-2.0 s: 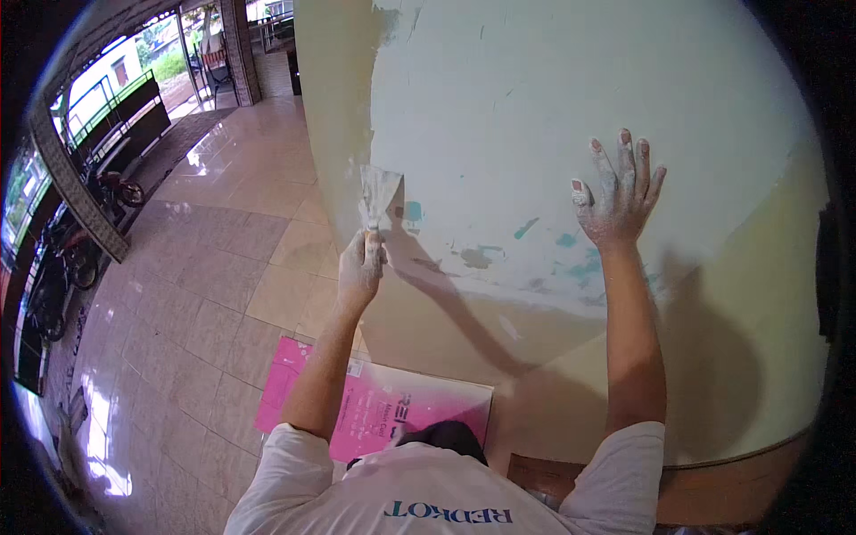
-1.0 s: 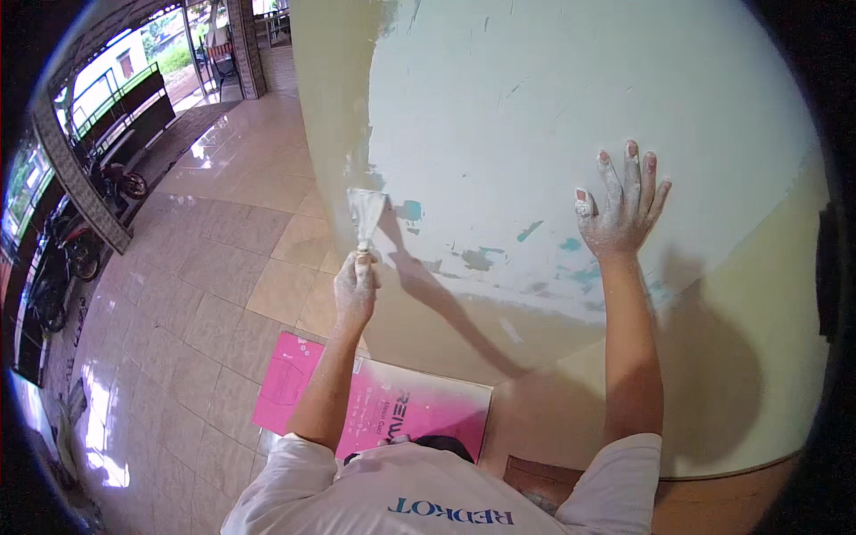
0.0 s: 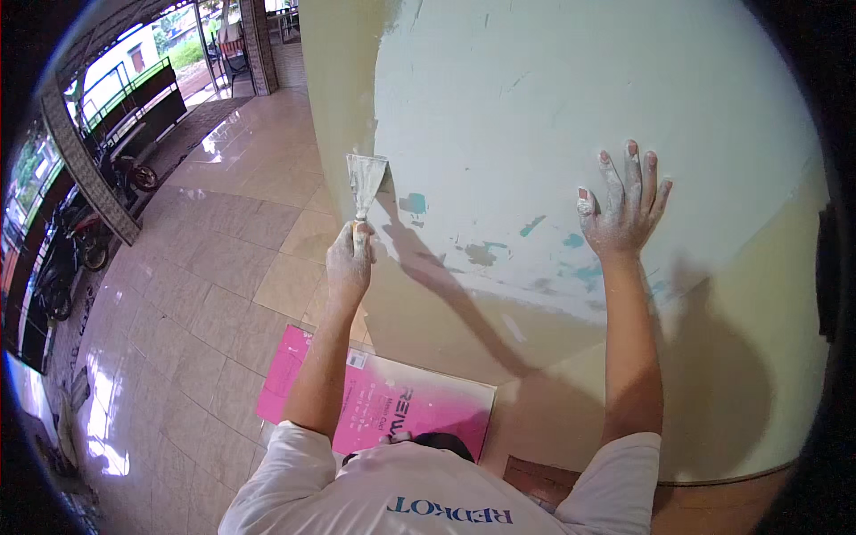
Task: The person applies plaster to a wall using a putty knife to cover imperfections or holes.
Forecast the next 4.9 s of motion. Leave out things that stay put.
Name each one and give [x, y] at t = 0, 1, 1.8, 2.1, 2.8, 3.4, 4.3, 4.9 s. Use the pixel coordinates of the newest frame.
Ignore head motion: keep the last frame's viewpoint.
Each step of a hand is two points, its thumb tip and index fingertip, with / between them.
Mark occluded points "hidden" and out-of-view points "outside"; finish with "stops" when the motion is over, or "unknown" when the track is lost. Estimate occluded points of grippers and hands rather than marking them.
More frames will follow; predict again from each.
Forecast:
putty knife with yellow handle: [364, 191] [368, 214] [364, 220] [365, 214] [369, 210] [369, 191] [392, 189] [382, 209]
left hand: [361, 222]/[369, 234] [367, 241]/[374, 252] [364, 246]/[371, 258] [364, 243]/[368, 254] [370, 239]/[374, 251] [370, 223]/[377, 238] [390, 228]/[401, 243] [380, 239]/[385, 255]

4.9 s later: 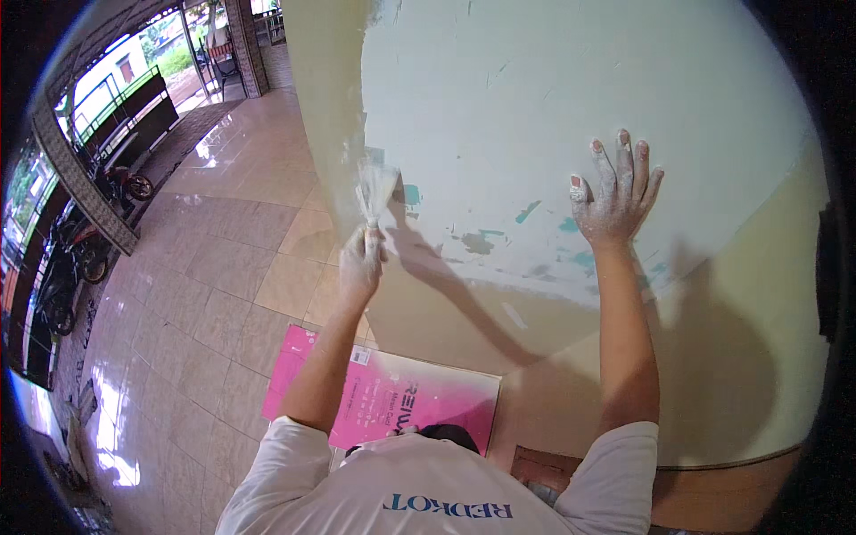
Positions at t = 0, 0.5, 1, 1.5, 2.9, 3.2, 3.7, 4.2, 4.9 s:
putty knife with yellow handle: [376, 202] [401, 182] [406, 200] [418, 209] [402, 202] [378, 209] [428, 262] [445, 289] [460, 280]
left hand: [375, 232]/[382, 248] [395, 220]/[404, 237] [406, 226]/[413, 242] [413, 229]/[418, 248] [392, 234]/[395, 252] [373, 237]/[381, 255] [422, 273]/[424, 290] [442, 300]/[436, 310] [457, 298]/[456, 314]
right hand: [581, 171]/[596, 140] [569, 183]/[587, 150] [560, 192]/[579, 160] [560, 194]/[577, 161] [548, 229]/[564, 196] [550, 236]/[563, 201] [610, 195]/[630, 164] [599, 199]/[621, 168] [596, 202]/[616, 170]

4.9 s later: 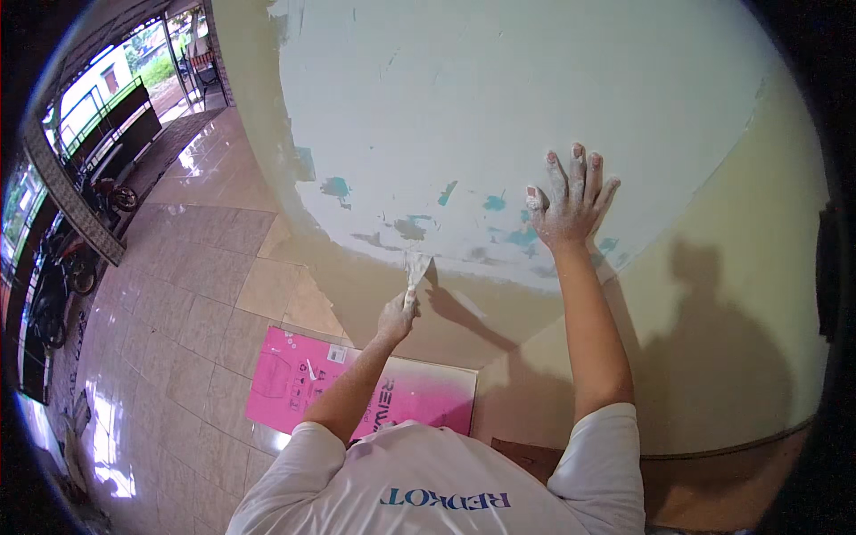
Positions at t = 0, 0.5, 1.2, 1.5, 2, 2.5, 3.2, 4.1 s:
putty knife with yellow handle: [416, 274] [399, 268] [361, 255] [359, 266] [342, 226] [449, 276] [519, 224] [609, 256]
left hand: [413, 291]/[415, 307] [395, 286]/[399, 300] [359, 275]/[366, 292] [352, 278]/[358, 297] [344, 246]/[353, 268] [424, 302]/[431, 321] [404, 187]/[411, 156] [452, 194]/[457, 157]
right hand: [533, 187]/[549, 153] [529, 190]/[542, 155] [532, 189]/[546, 157] [530, 189]/[551, 156] [525, 202]/[549, 173] [430, 318]/[432, 302] [510, 265]/[505, 264] [577, 284]/[578, 278]

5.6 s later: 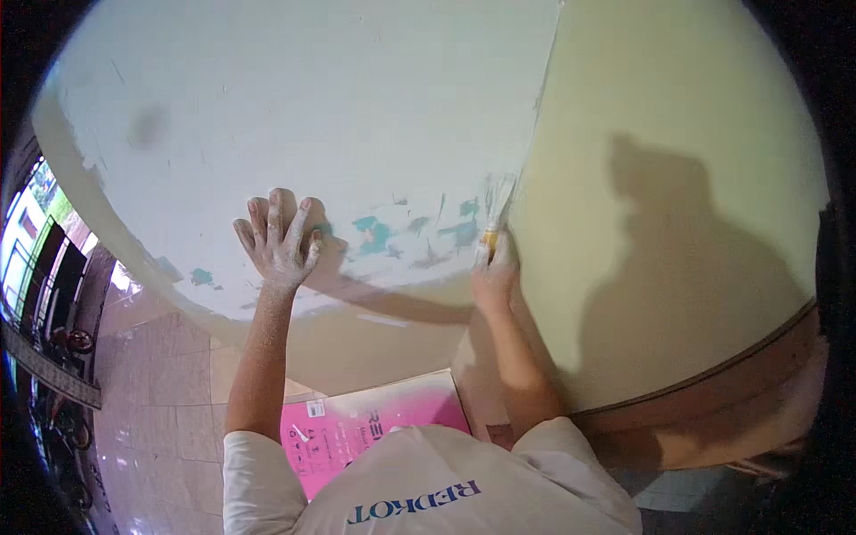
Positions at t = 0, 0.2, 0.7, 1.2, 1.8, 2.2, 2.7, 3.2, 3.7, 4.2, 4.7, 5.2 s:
putty knife with yellow handle: [495, 209] [493, 224] [489, 226] [482, 247] [461, 282] [444, 274] [418, 265] [377, 208] [353, 170] [391, 108] [330, 126] [274, 86]
left hand: [314, 231]/[305, 200] [313, 233]/[302, 200] [311, 234]/[299, 201] [311, 237]/[295, 204] [315, 234]/[303, 200] [315, 236]/[302, 203] [315, 236]/[305, 205] [226, 241]/[209, 210] [233, 250]/[216, 220] [228, 246]/[210, 216] [203, 170]/[183, 131] [202, 170]/[182, 131]
right hand: [484, 240]/[492, 229] [483, 255]/[489, 246] [476, 263]/[484, 251] [467, 281]/[476, 270] [452, 302]/[459, 297] [437, 295]/[446, 295] [427, 293]/[423, 293] [384, 256]/[386, 264] [354, 226]/[356, 239] [396, 170]/[393, 176] [340, 193]/[342, 184] [288, 166]/[292, 167]

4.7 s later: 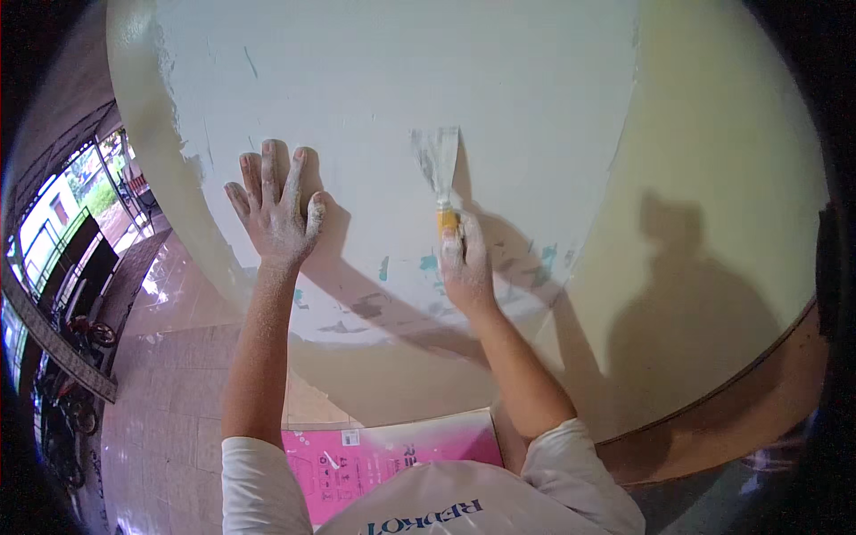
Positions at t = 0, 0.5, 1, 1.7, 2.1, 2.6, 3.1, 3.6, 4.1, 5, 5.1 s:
putty knife with yellow handle: [440, 174] [401, 130] [454, 151] [538, 123] [544, 127] [563, 22] outside [618, 4] [546, 220] [546, 288] [551, 279]
left hand: [316, 192]/[302, 152] [316, 192]/[300, 151] [314, 193]/[302, 148] [349, 87]/[337, 37] stops
right hand: [448, 233]/[445, 226] [413, 204]/[409, 205] [459, 200]/[450, 202] [546, 169]/[532, 175] [555, 159]/[540, 165] [583, 54]/[566, 51] [631, 4]/[617, 4] [628, 13]/[612, 25] [559, 250]/[547, 254] [545, 310]/[530, 318] [552, 308]/[536, 315]

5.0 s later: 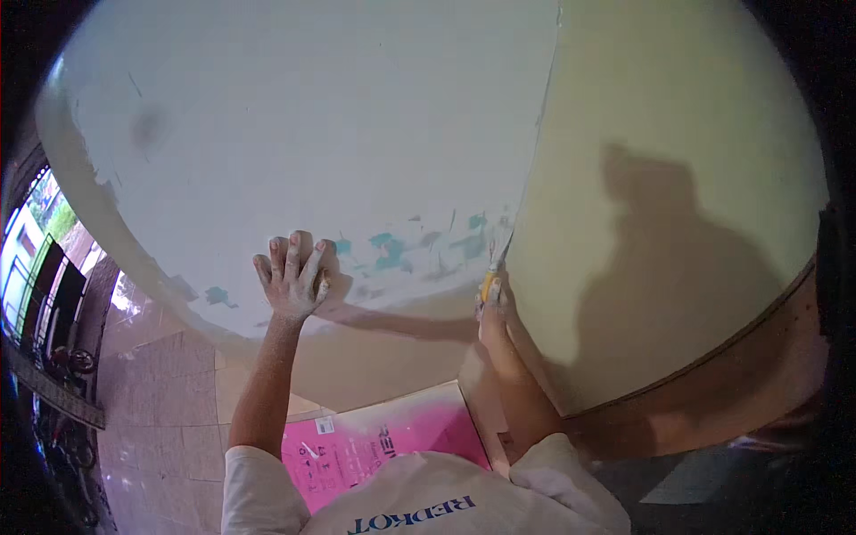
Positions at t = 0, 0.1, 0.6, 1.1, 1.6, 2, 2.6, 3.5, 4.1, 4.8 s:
putty knife with yellow handle: [495, 257] [500, 248] [499, 248] [479, 292] [471, 298] [470, 300] [458, 300] [451, 292] [468, 257] [487, 267]
left hand: [324, 269]/[320, 241] [328, 268]/[323, 239] [328, 271]/[318, 241] [349, 302]/[340, 276] [347, 301]/[338, 276] [344, 302]/[336, 277] [349, 299]/[339, 273] [354, 297]/[344, 271] [349, 301]/[340, 277] [356, 300]/[345, 274]
right hand: [496, 280]/[481, 290] [504, 278]/[487, 286] [496, 278]/[486, 275] [479, 310]/[476, 307] [477, 315]/[481, 306] [469, 319]/[467, 319] [462, 318]/[460, 323] [454, 311]/[448, 316] [461, 283]/[454, 293] [500, 276]/[490, 280]

